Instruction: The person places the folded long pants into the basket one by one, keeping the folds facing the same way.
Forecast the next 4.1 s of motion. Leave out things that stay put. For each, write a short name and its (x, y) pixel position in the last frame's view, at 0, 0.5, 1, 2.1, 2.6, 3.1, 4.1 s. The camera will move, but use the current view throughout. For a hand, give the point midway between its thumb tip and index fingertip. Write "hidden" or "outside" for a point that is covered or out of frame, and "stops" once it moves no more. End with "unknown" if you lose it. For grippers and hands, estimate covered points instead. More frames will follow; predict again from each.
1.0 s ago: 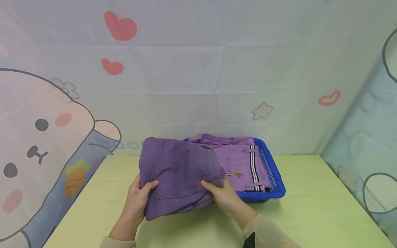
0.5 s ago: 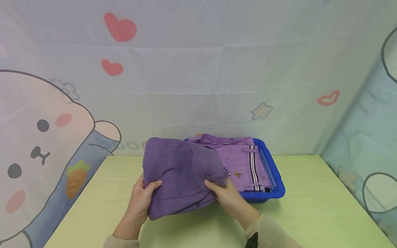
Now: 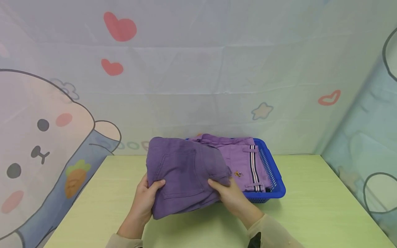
folded dark purple pants: (187, 175) (190, 175) (193, 175) (199, 173) (203, 172) (207, 171) (214, 170)
left hand: (165, 170) (167, 171) (170, 170) (177, 169) (179, 171) (183, 171) (189, 173)
right hand: (206, 171) (209, 170) (212, 169) (217, 169) (220, 168) (223, 169) (228, 169)

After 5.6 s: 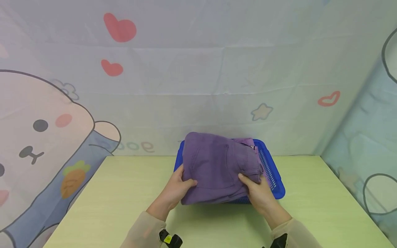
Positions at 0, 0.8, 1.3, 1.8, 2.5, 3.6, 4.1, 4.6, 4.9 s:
folded dark purple pants: (220, 168) (223, 164) (225, 161) (227, 159) (227, 160) (225, 162) stops
left hand: (194, 167) (195, 164) (196, 161) (198, 158) (199, 157) (197, 159) stops
right hand: (235, 166) (238, 163) (240, 161) (240, 160) (241, 158) (237, 160) (238, 160) (238, 161) (240, 156)

